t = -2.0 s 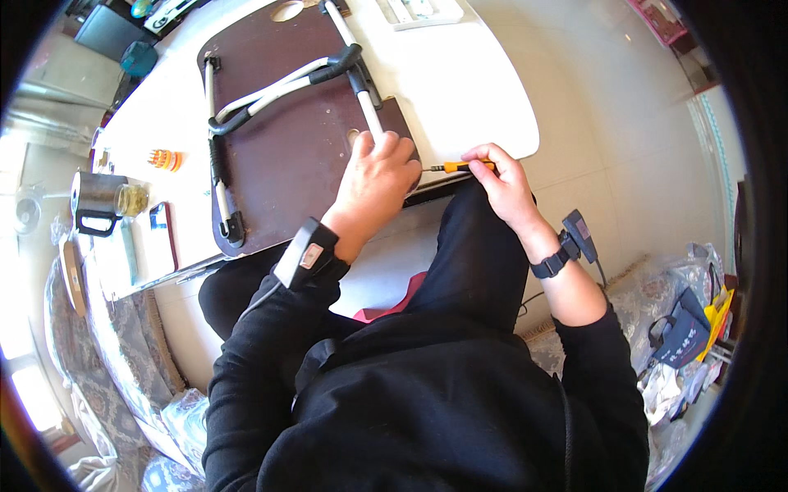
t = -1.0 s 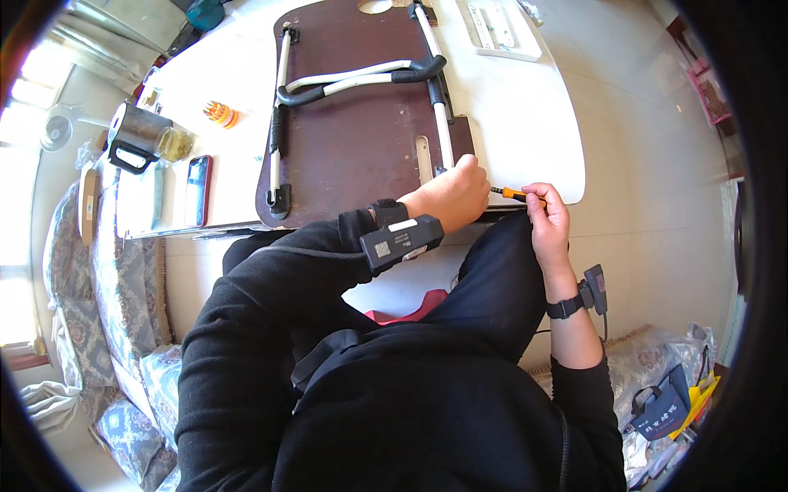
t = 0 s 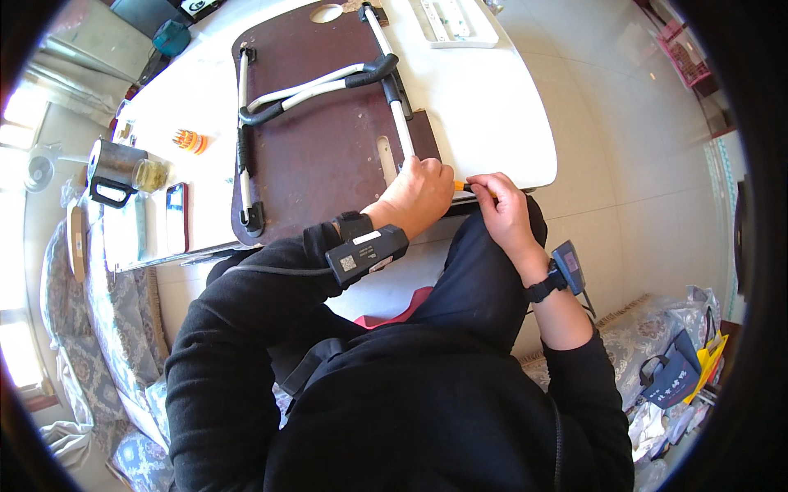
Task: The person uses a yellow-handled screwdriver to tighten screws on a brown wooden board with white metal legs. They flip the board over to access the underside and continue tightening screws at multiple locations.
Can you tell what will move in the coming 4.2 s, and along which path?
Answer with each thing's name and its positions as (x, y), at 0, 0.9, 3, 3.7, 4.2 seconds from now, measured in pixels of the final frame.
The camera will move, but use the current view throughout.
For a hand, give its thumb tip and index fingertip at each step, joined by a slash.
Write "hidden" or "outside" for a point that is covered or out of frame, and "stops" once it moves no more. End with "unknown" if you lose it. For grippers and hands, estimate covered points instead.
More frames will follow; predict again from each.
yellow-handled screwdriver: (464, 186) hidden (415, 215) (448, 200) (425, 169)
brown wooden lap desk board: (326, 129) (325, 127) (334, 125) (358, 118) (339, 127)
white U-shaped metal leg with black grips: (308, 85) (307, 85) (317, 82) (337, 83) (320, 90)
left hand: (430, 198)/(429, 189) (429, 196)/(424, 188) (246, 189)/(247, 175) (252, 183)/(250, 176) (227, 178)/(227, 178)

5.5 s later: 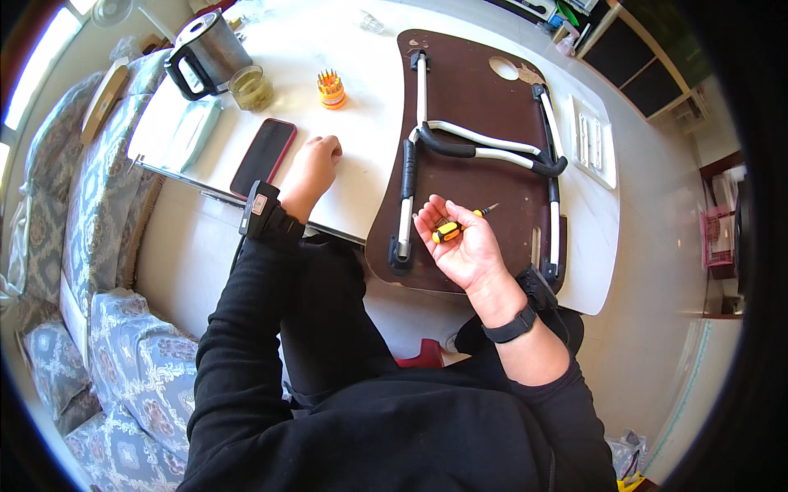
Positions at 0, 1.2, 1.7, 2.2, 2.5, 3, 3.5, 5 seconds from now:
yellow-handled screwdriver: (452, 229) (600, 193) (602, 183) (586, 174) (596, 201) (561, 269) (562, 315) (567, 316)
white U-shaped metal leg with black grips: (484, 139) (484, 139) (484, 139) (486, 144) (479, 143) (478, 151) (469, 189) (490, 180)
left hand: (336, 156)/(336, 152) (406, 177)/(408, 165) (404, 182)/(403, 171) (407, 193)/(411, 167) (407, 180)/(400, 149) (400, 197)/(383, 153) (390, 242)/(373, 203) (420, 159)/(432, 144)
right hand: (449, 202)/(436, 200) (605, 180)/(604, 177) (607, 169)/(603, 167) (594, 162)/(591, 158) (590, 185)/(586, 185) (547, 260)/(554, 261) (544, 316)/(547, 316) (550, 320)/(551, 310)

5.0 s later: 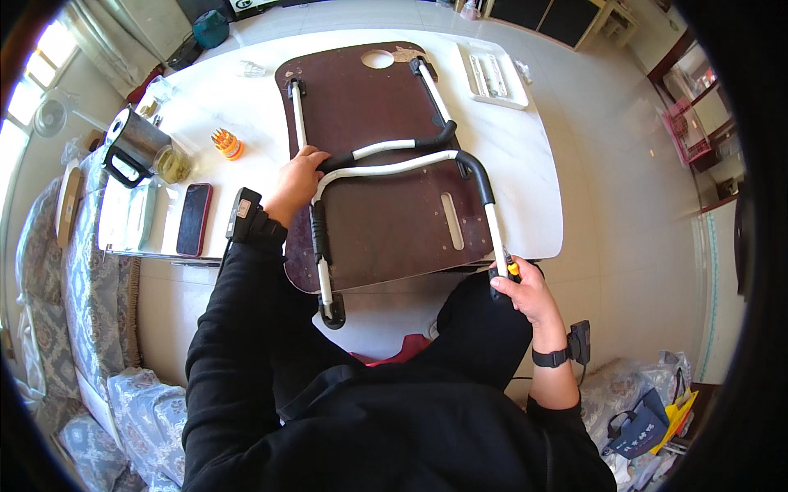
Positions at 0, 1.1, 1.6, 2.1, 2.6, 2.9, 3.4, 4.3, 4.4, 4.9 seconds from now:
yellow-handled screwdriver: (512, 268) (498, 227) (393, 246) (442, 293) (568, 211) (586, 199) (578, 135) (567, 146) (561, 144) (499, 126)
brown wooden lap desk board: (379, 170) (379, 162) (379, 162) (379, 162) (379, 162) (379, 162) (379, 162) (380, 167) (381, 171) (382, 189)
white U-shaped metal leg with black grips: (392, 167) (324, 92) (100, 243) (172, 129) (446, 38) (473, 39) (507, 32) (534, 56) (533, 56) (519, 65)
left hand: (320, 174)/(327, 157) (270, 244)/(271, 234) (172, 340)/(177, 341) (206, 304)/(208, 305) (389, 156)/(385, 160) (409, 135)/(403, 136) (452, 76)/(438, 73) (342, 171)/(320, 164) (346, 180)/(319, 172) (366, 221)/(348, 214)
right hand: (493, 278)/(494, 267) (473, 243)/(473, 223) (374, 227)/(358, 201) (434, 249)/(392, 230) (557, 205)/(550, 196) (577, 180)/(573, 177) (560, 126)/(564, 131) (552, 132)/(558, 142) (545, 129)/(552, 139) (492, 106)/(502, 120)

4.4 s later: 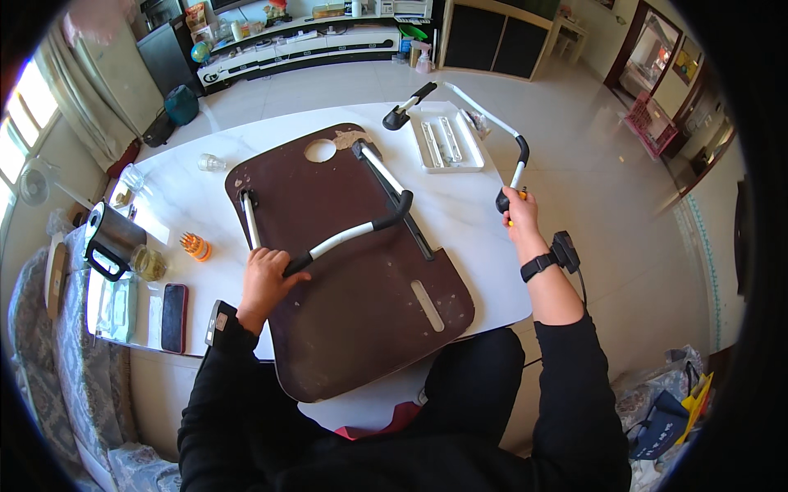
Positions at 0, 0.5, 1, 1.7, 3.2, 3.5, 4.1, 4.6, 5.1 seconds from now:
yellow-handled screwdriver: (522, 197) (457, 192) (429, 197) (500, 274) (490, 388) (488, 385) (527, 376) (566, 317) hidden
brown wooden lap desk board: (345, 258) (348, 276) (345, 280) (354, 276) (359, 304) (363, 305) (387, 316) (378, 328) (380, 332)
white U-shaped metal leg with black grips: (483, 111) (470, 124) stops
left hand: (309, 276)/(282, 271) (332, 315)/(314, 310) (346, 328)/(336, 317) (343, 322)/(336, 298) (227, 298)/(214, 286) (223, 297)/(214, 288) (378, 424)/(395, 412) (352, 441)/(355, 423) (280, 477)/(249, 451)
right hand: (503, 186)/(512, 194) (447, 174)/(460, 184) (428, 177)/(429, 179) (481, 276)/(487, 270) (484, 375)/(488, 368) (475, 374)/(477, 372) (506, 372)/(510, 373) (566, 327)/(528, 302) (637, 188)/(603, 175)

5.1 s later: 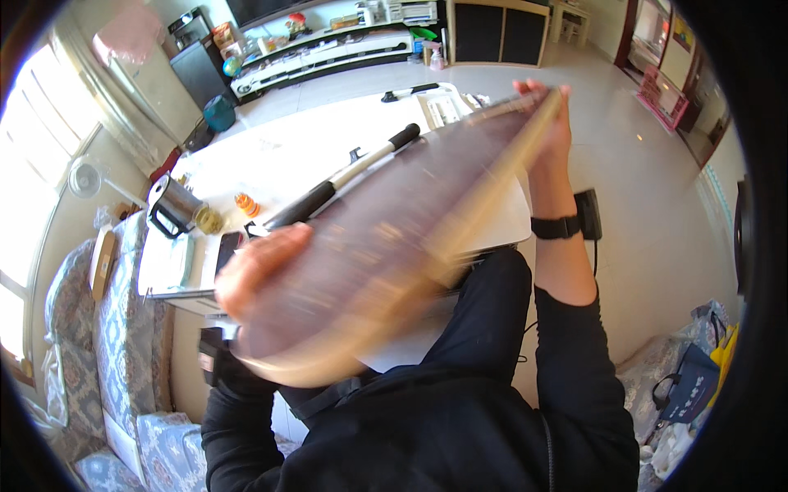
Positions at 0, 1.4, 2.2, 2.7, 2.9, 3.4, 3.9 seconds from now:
yellow-handled screwdriver: hidden (413, 87) (411, 99) (465, 107) (472, 124) (486, 149) (465, 126)
brown wooden lap desk board: (394, 228) (263, 73) (266, 73) (263, 77) (262, 75) (251, 86) (254, 96)
black plastic slotted holder strip: hidden (390, 84) (389, 83) (464, 88) (458, 115) (472, 132) (451, 118)
left hand: (305, 273)/(289, 240) (142, 114)/(152, 104) (142, 109)/(154, 101) (142, 107)/(154, 101) (135, 116)/(148, 105) (128, 120)/(138, 113) (145, 118)/(134, 113)
right hand: (566, 93)/(532, 89) (387, 101)/(393, 91) (392, 104)/(395, 100) (447, 101)/(444, 97) (455, 120)/(457, 126) (470, 131)/(473, 136) (451, 113)/(455, 116)

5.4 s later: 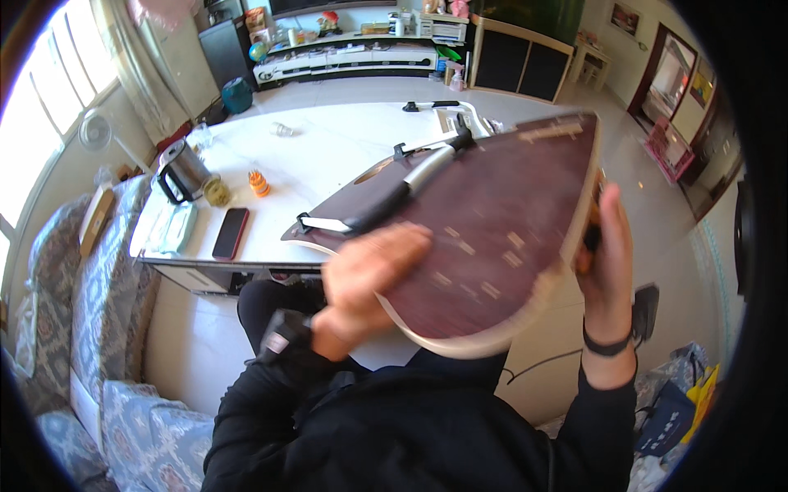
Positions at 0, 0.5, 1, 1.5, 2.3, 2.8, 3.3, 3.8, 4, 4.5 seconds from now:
yellow-handled screwdriver: (593, 228) (599, 284) (564, 263) (547, 244) (513, 197) (367, 221) (351, 232) (354, 238) (346, 243) hidden
brown wooden lap desk board: (462, 221) (458, 259) (428, 233) (405, 222) (403, 224) (372, 211) stops
left hand: (409, 268)/(415, 243) (467, 363)/(487, 319) (300, 260)/(283, 259) (300, 264)/(286, 255) (323, 231)/(321, 228) (334, 237)/(337, 230) (337, 248)/(341, 231) (338, 250)/(344, 232) (340, 250)/(349, 234) (352, 253)/(354, 243)
right hand: (607, 175)/(571, 162) (580, 284)/(577, 261) (548, 240)/(554, 247) (527, 226)/(528, 226) (507, 205)/(507, 191) (363, 225)/(364, 222) (350, 234)/(351, 232) (353, 239)/(359, 234) (350, 242)/(352, 237) (347, 241)/(346, 239)

